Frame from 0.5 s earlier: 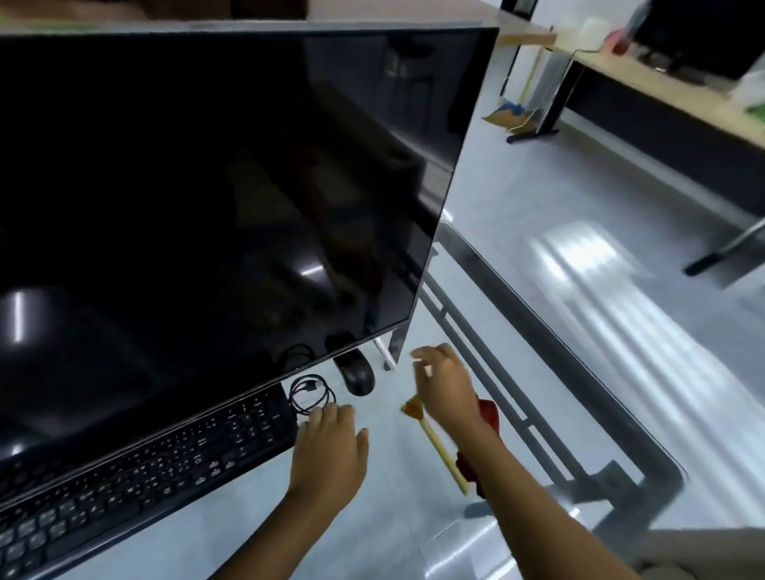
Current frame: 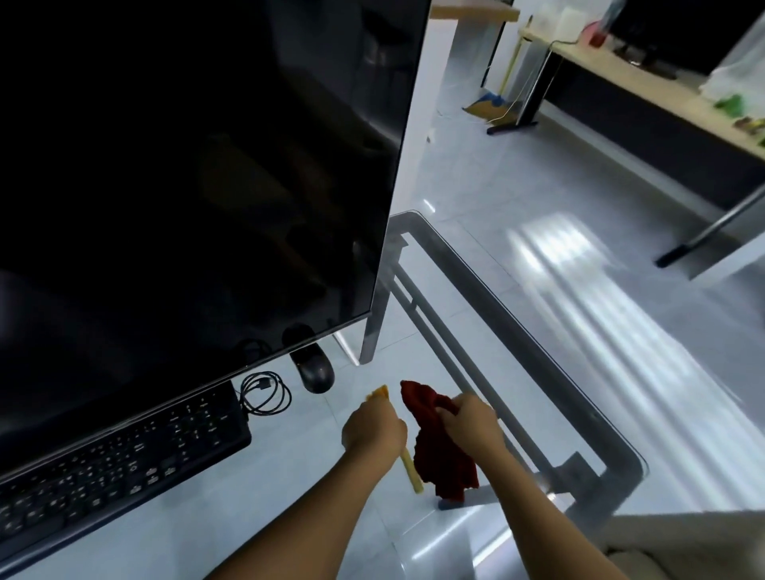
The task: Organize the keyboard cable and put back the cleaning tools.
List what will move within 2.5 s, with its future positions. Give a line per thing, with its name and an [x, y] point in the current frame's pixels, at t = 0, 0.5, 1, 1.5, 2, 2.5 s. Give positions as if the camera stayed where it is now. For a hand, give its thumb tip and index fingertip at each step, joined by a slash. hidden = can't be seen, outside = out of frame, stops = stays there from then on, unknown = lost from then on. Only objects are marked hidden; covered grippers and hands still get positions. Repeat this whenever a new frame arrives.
small wooden-handled brush: [400, 447] [370, 360] outside outside outside outside
dark red cleaning cloth: [439, 445] [431, 340] outside outside outside outside
left hand: [392, 416]/[379, 414] [370, 323]/[367, 337] outside outside outside outside
right hand: [440, 406]/[450, 407] [441, 307]/[435, 296] outside outside outside outside

